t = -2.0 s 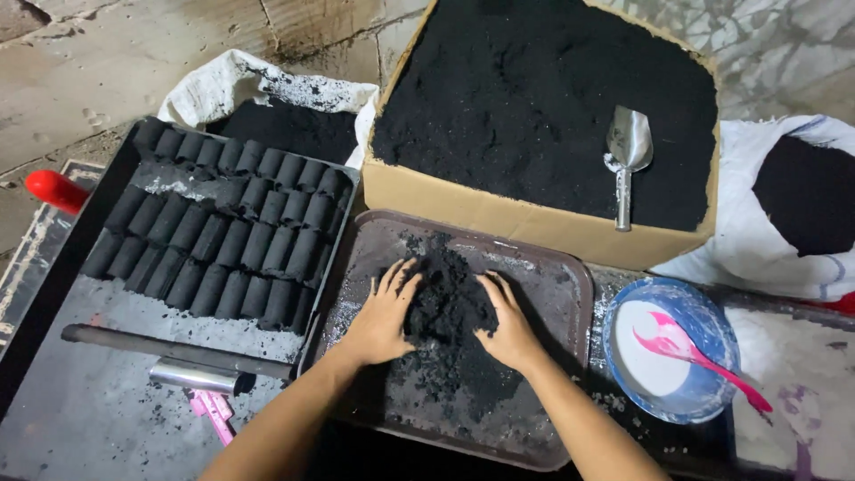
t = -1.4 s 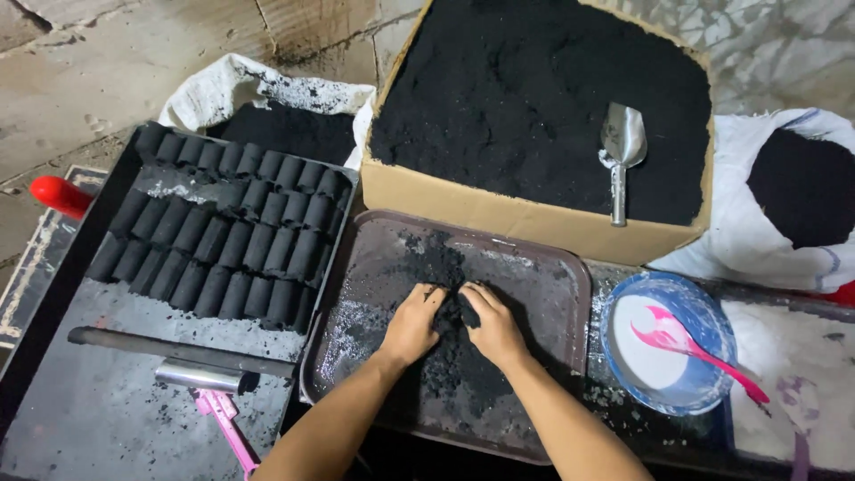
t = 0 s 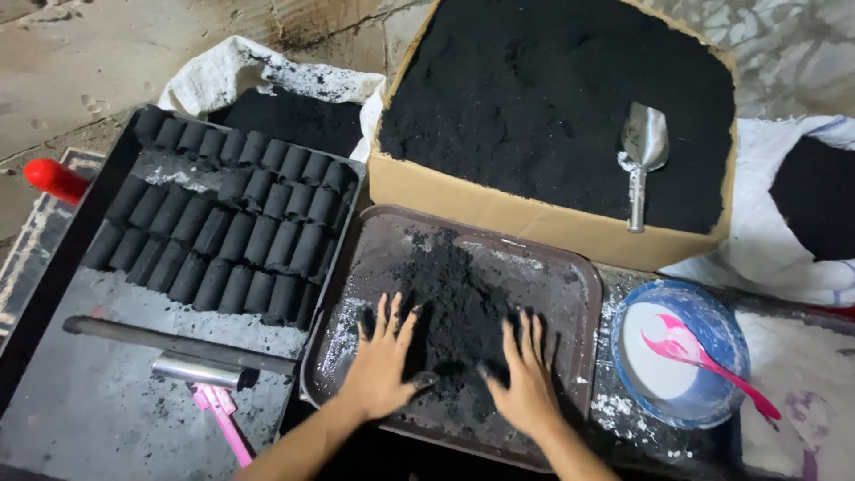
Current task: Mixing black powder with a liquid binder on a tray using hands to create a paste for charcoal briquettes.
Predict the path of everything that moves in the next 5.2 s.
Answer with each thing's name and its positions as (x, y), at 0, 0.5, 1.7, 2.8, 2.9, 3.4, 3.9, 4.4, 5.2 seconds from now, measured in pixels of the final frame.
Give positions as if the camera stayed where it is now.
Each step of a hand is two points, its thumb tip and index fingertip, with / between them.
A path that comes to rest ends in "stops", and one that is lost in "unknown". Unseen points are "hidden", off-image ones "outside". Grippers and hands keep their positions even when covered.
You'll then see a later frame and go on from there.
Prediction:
damp black charcoal mixture: (454, 314) (427, 307) (456, 324) (460, 308) (460, 306) (450, 319) (458, 301) (462, 295) (468, 291)
left hand: (445, 381)/(425, 306) (535, 341)/(504, 275) (438, 407)/(402, 321) (433, 276)/(429, 245) (444, 267)/(442, 239) (447, 361)/(452, 278) (432, 316)/(451, 279) (480, 309)/(471, 278) (475, 294)/(468, 292)
right hand: (474, 372)/(492, 320) (354, 415)/(333, 370) (514, 387)/(555, 365) (475, 332)/(509, 288) (481, 311)/(514, 269) (475, 366)/(463, 304) (478, 309)/(464, 275) (476, 292)/(494, 291) (487, 295)/(480, 310)

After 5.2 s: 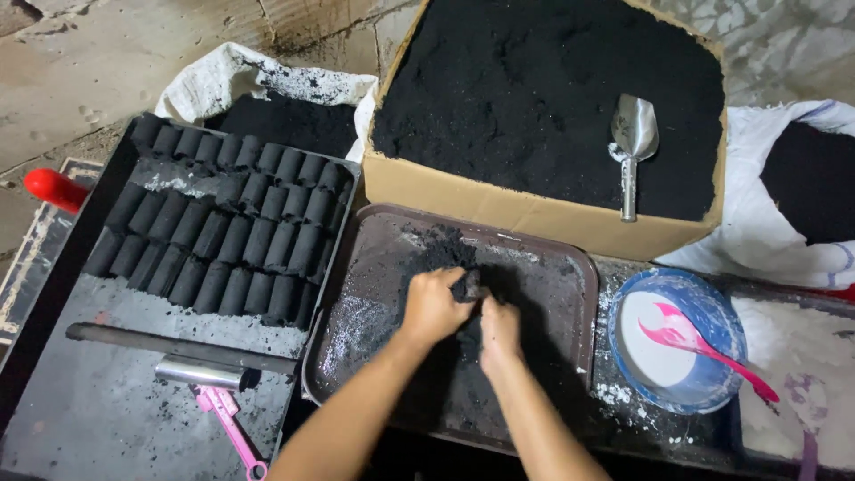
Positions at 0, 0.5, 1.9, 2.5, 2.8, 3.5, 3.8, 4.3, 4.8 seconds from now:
damp black charcoal mixture: (464, 285) (456, 279) (442, 312) (449, 289) (453, 292) (463, 297) (454, 285) (450, 288) (447, 307)
left hand: (470, 287)/(464, 285) (436, 295)/(441, 275) (435, 357)/(426, 284) (430, 311)/(434, 272) (455, 311)/(449, 266) (461, 302)/(456, 294) (421, 299)/(426, 270) (421, 296)/(427, 280) (430, 323)/(435, 279)
right hand: (484, 289)/(478, 304) (481, 294)/(488, 292) (448, 315)/(433, 281) (468, 303)/(458, 264) (464, 281)/(469, 270) (478, 283)/(472, 290) (476, 287)/(480, 280) (468, 301)/(475, 283) (467, 307)/(456, 268)

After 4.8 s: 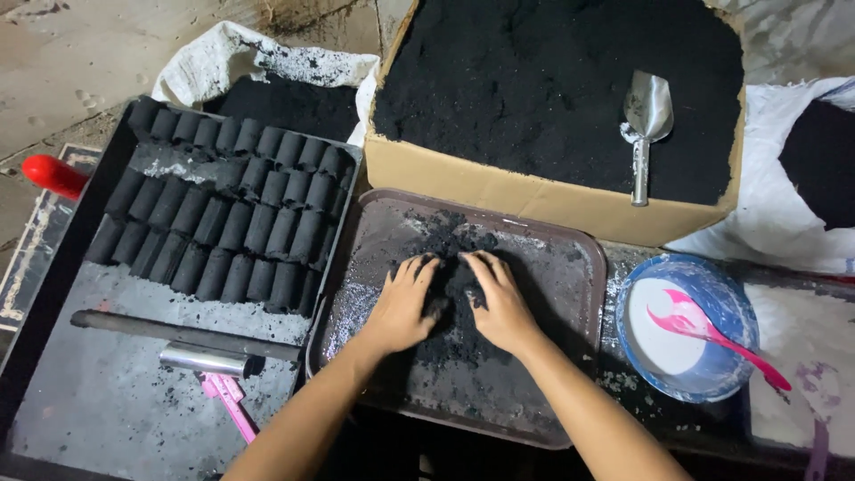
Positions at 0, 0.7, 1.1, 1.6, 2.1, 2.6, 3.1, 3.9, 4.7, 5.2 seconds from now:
damp black charcoal mixture: (453, 294) (452, 301) (455, 293) (453, 286) (462, 270) (483, 296) (465, 272) (458, 281) (444, 303) (451, 273)
left hand: (436, 310)/(441, 265) (425, 365)/(411, 280) (439, 372)/(429, 276) (441, 319)/(452, 258) (448, 274)/(444, 260) (503, 296)/(496, 287) (456, 276)/(455, 276) (429, 285)/(432, 274) (426, 338)/(431, 270) (431, 287)/(436, 262)
right hand: (474, 294)/(463, 255) (494, 356)/(483, 292) (478, 356)/(486, 282) (474, 308)/(455, 268) (472, 285)/(488, 250) (498, 258)/(482, 264) (496, 262)/(490, 276) (484, 290)/(482, 270) (461, 331)/(443, 277) (473, 288)/(467, 252)

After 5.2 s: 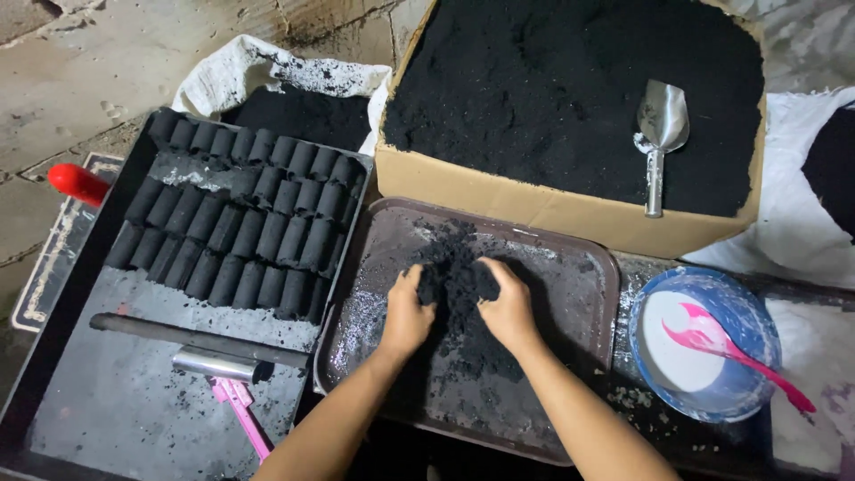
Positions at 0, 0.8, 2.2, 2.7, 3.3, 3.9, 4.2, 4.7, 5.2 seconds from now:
damp black charcoal mixture: (456, 283) (478, 311) (460, 297) (462, 284) (454, 301) (457, 320) (456, 300) (472, 282) (485, 301)
left hand: (435, 296)/(440, 272) (487, 301)/(482, 313) (429, 311)/(444, 290) (460, 316)/(423, 272) (445, 396)/(421, 303) (429, 355)/(443, 268) (437, 320)/(448, 270) (477, 296)/(460, 266) (486, 301)/(484, 306)
right hand: (478, 298)/(471, 262) (485, 276)/(470, 283) (487, 307)/(479, 286) (491, 319)/(521, 293) (473, 256)/(471, 229) (481, 362)/(457, 294) (479, 316)/(466, 272) (486, 277)/(497, 257) (493, 297)/(482, 298)

